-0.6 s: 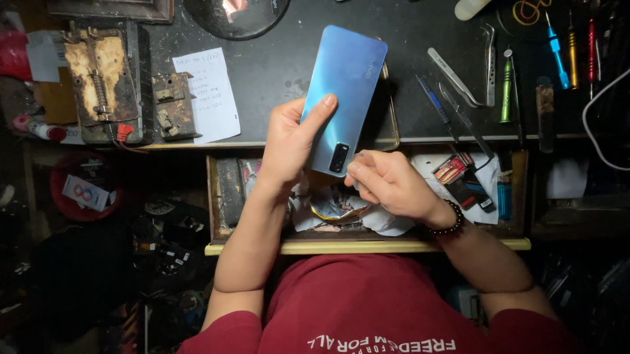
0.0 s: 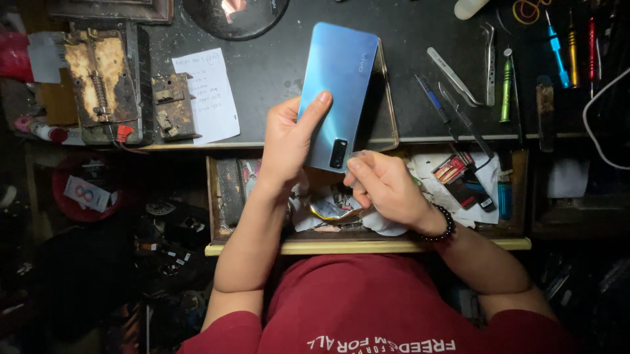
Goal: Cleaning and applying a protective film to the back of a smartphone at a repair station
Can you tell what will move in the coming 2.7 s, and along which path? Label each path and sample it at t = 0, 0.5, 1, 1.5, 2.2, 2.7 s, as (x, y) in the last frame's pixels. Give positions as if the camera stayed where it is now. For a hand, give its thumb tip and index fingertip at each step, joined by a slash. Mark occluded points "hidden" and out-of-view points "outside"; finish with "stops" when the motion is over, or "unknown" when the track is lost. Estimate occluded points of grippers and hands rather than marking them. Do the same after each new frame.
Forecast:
blue smartphone: (338, 96) (334, 93) (327, 89) (320, 88) (294, 70) (295, 73)
small clear plastic film: hidden hidden (349, 171) (347, 171) (507, 113) (442, 188)
left hand: (328, 96)/(318, 126) (325, 93)/(318, 124) (320, 88)/(316, 121) (317, 84)/(319, 119) (285, 80)/(300, 94) (287, 82)/(300, 94)
right hand: (356, 162)/(348, 184) (355, 160)/(350, 187) (359, 157)/(345, 180) (362, 152)/(342, 175) (528, 101)/(525, 84) (458, 184)/(454, 177)

